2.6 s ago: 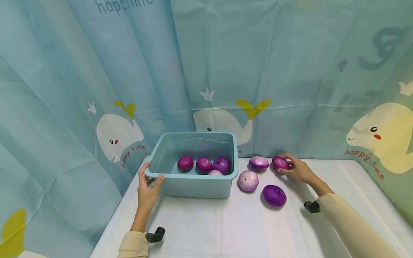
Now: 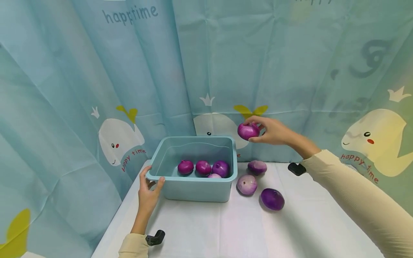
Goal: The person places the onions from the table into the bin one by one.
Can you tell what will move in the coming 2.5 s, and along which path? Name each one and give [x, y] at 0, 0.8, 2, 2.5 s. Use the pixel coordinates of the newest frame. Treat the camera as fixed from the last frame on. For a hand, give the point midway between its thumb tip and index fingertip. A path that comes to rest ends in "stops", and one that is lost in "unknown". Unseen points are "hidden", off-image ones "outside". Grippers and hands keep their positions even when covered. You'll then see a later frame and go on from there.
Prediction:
magenta onion: [248, 131] [206, 138] [205, 166] [205, 166]
right hand: [247, 133] [207, 138] [199, 143] [203, 141]

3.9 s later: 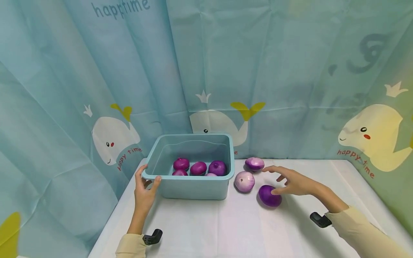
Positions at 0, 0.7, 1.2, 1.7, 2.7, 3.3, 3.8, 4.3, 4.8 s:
dark purple onion: [270, 196] [270, 196] [270, 195] [269, 188] [269, 137] [266, 135] [262, 130] [239, 129] [215, 134]
right hand: [268, 183] [268, 198] [268, 198] [268, 191] [267, 140] [264, 137] [259, 133] [235, 131] [212, 136]

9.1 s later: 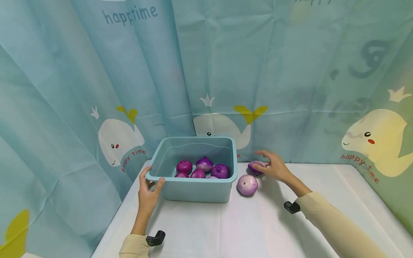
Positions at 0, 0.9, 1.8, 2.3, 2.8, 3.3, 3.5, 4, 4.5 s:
pale purple and white onion: [256, 168] [257, 167] [258, 168] [259, 168] [265, 156] [266, 142] [266, 142] [260, 139] [233, 135]
right hand: [255, 160] [256, 166] [256, 167] [258, 167] [262, 157] [265, 144] [265, 143] [259, 140] [232, 137]

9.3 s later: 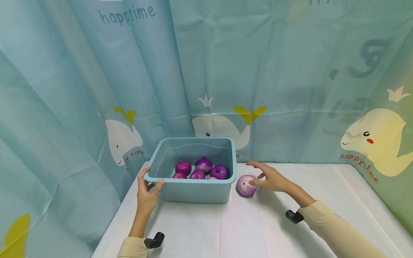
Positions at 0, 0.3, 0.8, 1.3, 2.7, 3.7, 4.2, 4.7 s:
round pale purple onion: [246, 186] [246, 186] [246, 186] [247, 185] [258, 138] [231, 135] [204, 140] [196, 148]
right hand: [248, 174] [246, 181] [246, 185] [246, 185] [260, 139] [230, 134] [202, 139] [193, 147]

